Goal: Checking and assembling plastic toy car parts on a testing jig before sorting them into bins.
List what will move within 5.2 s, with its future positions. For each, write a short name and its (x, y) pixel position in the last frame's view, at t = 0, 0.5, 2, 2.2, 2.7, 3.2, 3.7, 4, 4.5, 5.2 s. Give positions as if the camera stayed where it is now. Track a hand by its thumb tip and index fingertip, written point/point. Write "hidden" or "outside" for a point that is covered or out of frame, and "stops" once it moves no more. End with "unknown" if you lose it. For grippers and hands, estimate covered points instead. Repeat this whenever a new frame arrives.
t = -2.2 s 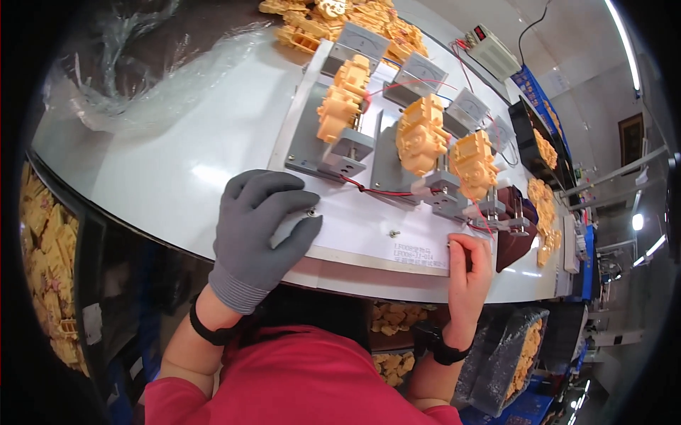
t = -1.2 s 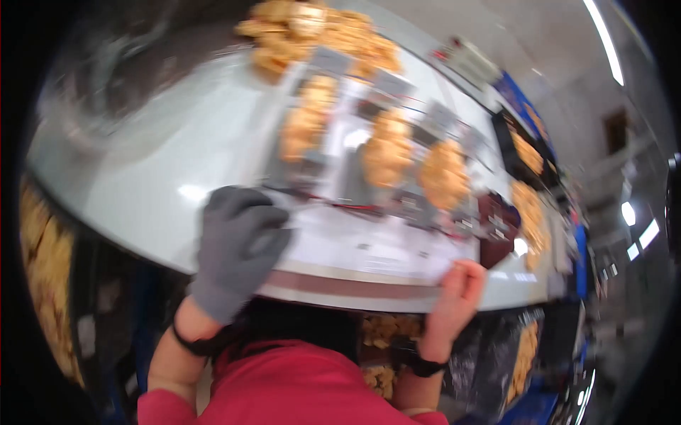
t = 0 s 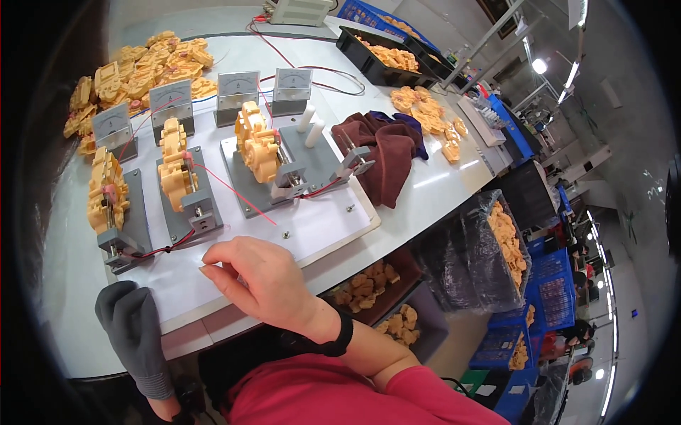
right hand: (211, 267)/(214, 259) (210, 267)/(211, 261) (161, 257)/(143, 220) (168, 253)/(148, 214) (174, 238)/(159, 193) (245, 259)/(236, 236) (222, 269)/(220, 260) (222, 271)/(220, 262) (219, 271)/(220, 264) (219, 270)/(221, 242)

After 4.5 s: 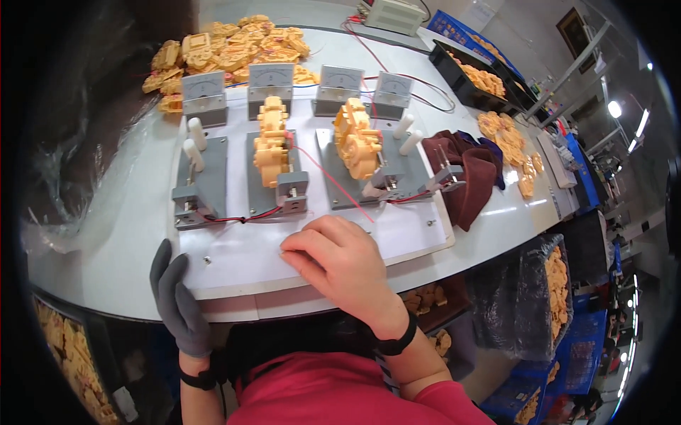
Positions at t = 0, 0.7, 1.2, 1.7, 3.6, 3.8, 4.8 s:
left hand: (178, 286)/(179, 259) (174, 280)/(175, 253) (245, 158)/(290, 101) (279, 134)/(287, 125) (190, 279)/(188, 251) (164, 288)/(164, 259) (161, 287)/(159, 258)
right hand: (290, 253)/(294, 247) (292, 252)/(302, 226) (296, 233)/(310, 184) (329, 230)/(332, 190) (394, 241)/(393, 228) (373, 239)/(372, 227) (366, 244)/(368, 232)

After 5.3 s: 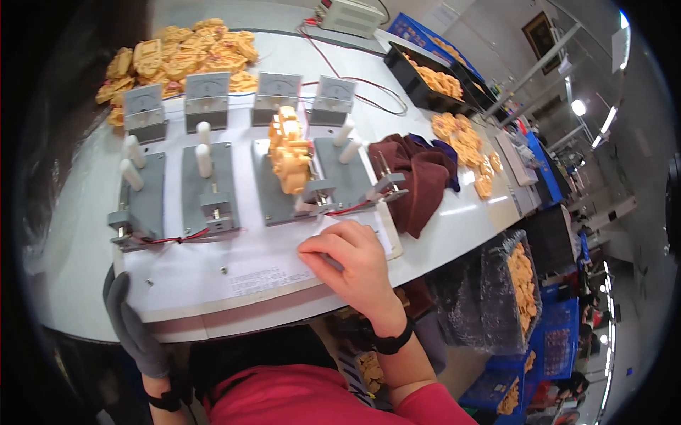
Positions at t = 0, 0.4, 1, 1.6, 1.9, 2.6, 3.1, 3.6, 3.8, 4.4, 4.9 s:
yellow plastic toy gearbox: hidden hidden hidden hidden hidden (118, 118) (118, 118) (124, 146) (121, 198) (108, 265) (115, 241)
yellow plastic toy gearbox: hidden hidden hidden hidden hidden hidden (127, 100) (115, 132) (101, 169) (85, 186) (85, 186)
yellow plastic toy gearbox: hidden hidden hidden hidden hidden hidden (105, 89) (115, 96) (98, 118) (75, 142) (75, 142)
left hand: (123, 306)/(122, 277) (98, 265)/(80, 215) (303, 168)/(305, 141) (312, 149)/(319, 130) (314, 156)/(316, 136) unknown
right hand: (308, 255)/(310, 249) (323, 235)/(342, 203) (327, 221)/(333, 198) (333, 202)/(338, 178) (339, 205)/(342, 181) (335, 224)/(341, 195) (360, 228)/(371, 196) (358, 242)/(365, 212) (352, 233)/(358, 204) (360, 199)/(356, 175) (180, 52)/(168, 30)

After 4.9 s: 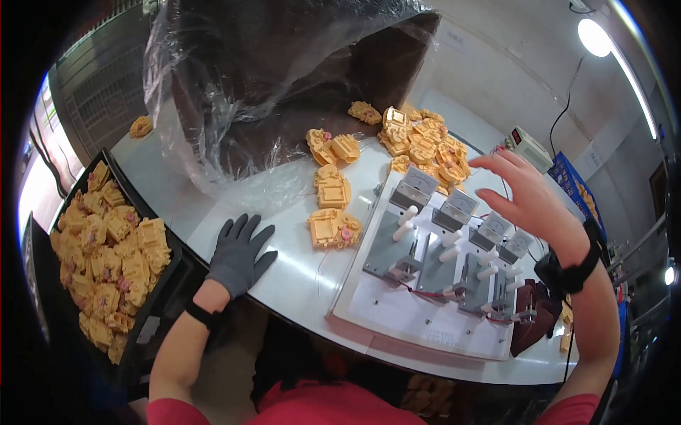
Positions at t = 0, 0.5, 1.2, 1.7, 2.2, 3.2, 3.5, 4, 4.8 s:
yellow plastic toy gearbox: (364, 112) (375, 126) hidden hidden hidden hidden hidden hidden hidden
yellow plastic toy gearbox: hidden hidden hidden hidden hidden hidden (88, 257) (62, 237) (62, 225)
yellow plastic toy gearbox: hidden hidden hidden hidden hidden hidden (108, 238) (109, 162) (114, 168)
left hand: (270, 254)/(269, 228) (280, 270)/(278, 242) (269, 279)/(273, 263) (155, 130)/(147, 119) (149, 154)/(150, 140) (86, 297)/(61, 278) (90, 262)/(73, 243) (63, 236)/(53, 242) (59, 236)/(54, 226)
right hand: (486, 193)/(479, 166) (357, 112)/(353, 97) (344, 163)/(342, 156) (388, 17)/(387, 20) (375, 53)/(377, 58) (100, 213)/(91, 189) (93, 237)/(79, 219) (96, 165)/(87, 158) (88, 161)/(84, 155)

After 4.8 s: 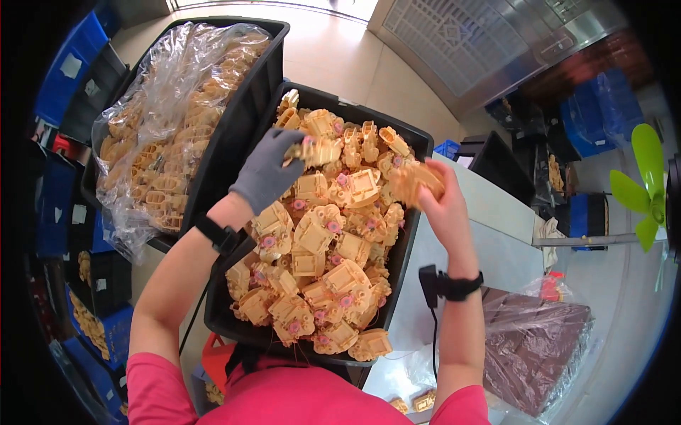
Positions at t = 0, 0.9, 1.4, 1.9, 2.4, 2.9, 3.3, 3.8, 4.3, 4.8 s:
yellow plastic toy gearbox: (315, 151) (312, 188) (312, 188) (312, 188) (312, 188) (312, 188) (312, 188) (312, 188) hidden hidden
yellow plastic toy gearbox: (415, 183) (397, 170) (397, 170) (397, 170) (397, 170) (397, 170) (397, 170) (388, 147) hidden hidden
yellow plastic toy gearbox: (347, 285) (347, 285) (359, 274) (409, 140) (417, 146) stops
yellow plastic toy gearbox: (272, 229) (272, 229) (270, 232) (256, 161) (277, 140) (304, 109) (308, 113) stops
yellow plastic toy gearbox: (318, 228) (318, 228) (318, 228) (318, 228) (318, 228) (318, 228) (318, 228) (318, 228) (326, 222) (313, 155)
yellow plastic toy gearbox: (370, 344) (370, 344) (370, 344) (370, 344) (370, 344) (370, 344) (370, 344) (370, 344) (367, 346) (369, 257)
left hand: (299, 162)/(305, 140) (302, 192)/(313, 157) (269, 251)/(261, 205) (258, 169)/(254, 133) (279, 169)/(299, 146) (287, 132)/(314, 110) (287, 163)/(306, 131) (282, 261)/(290, 226) (320, 241)/(310, 199) (314, 164)/(303, 142)
right hand: (418, 192)/(422, 167) (393, 253)/(396, 232) (375, 278)/(378, 260) (415, 156)/(419, 138) (371, 291)/(380, 267) (361, 311)/(361, 288) (375, 323)/(369, 301) (393, 147)/(394, 152) (374, 346)/(379, 327) (384, 254)/(393, 239)

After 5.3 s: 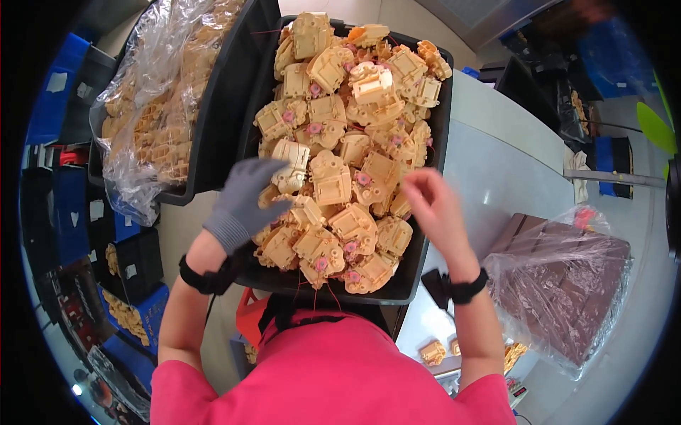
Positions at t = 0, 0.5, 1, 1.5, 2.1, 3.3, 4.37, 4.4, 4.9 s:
yellow plastic toy gearbox: (303, 210) (278, 183) (283, 82) (279, 90) (279, 90) hidden hidden hidden hidden
yellow plastic toy gearbox: (353, 227) (378, 203) (417, 144) (419, 145) hidden hidden hidden hidden hidden
yellow plastic toy gearbox: (291, 165) (291, 165) (291, 165) (297, 168) (291, 175) (279, 60) (272, 57) stops
yellow plastic toy gearbox: hidden hidden (374, 178) (377, 176) (376, 195) hidden hidden hidden hidden
yellow plastic toy gearbox: hidden hidden hidden hidden hidden (389, 236) (435, 121) (431, 123) (424, 134)
yellow plastic toy gearbox: hidden hidden hidden hidden hidden hidden (278, 169) (274, 156) (280, 112)
left hand: (283, 198)/(287, 159) (280, 189)/(277, 161) (277, 102)/(266, 65) (294, 186)/(286, 145) (288, 183)/(281, 158) (281, 81)/(264, 45) (279, 185)/(262, 155) (272, 172)/(255, 146) (270, 137)/(247, 110)
right hand: (399, 190)/(402, 180) (396, 220)/(403, 205) (422, 154)/(428, 142) (379, 186)/(400, 167) (393, 201)/(397, 187) (393, 254)/(401, 231) (440, 124)/(448, 120) (435, 123)/(441, 120) (418, 228)/(427, 210)

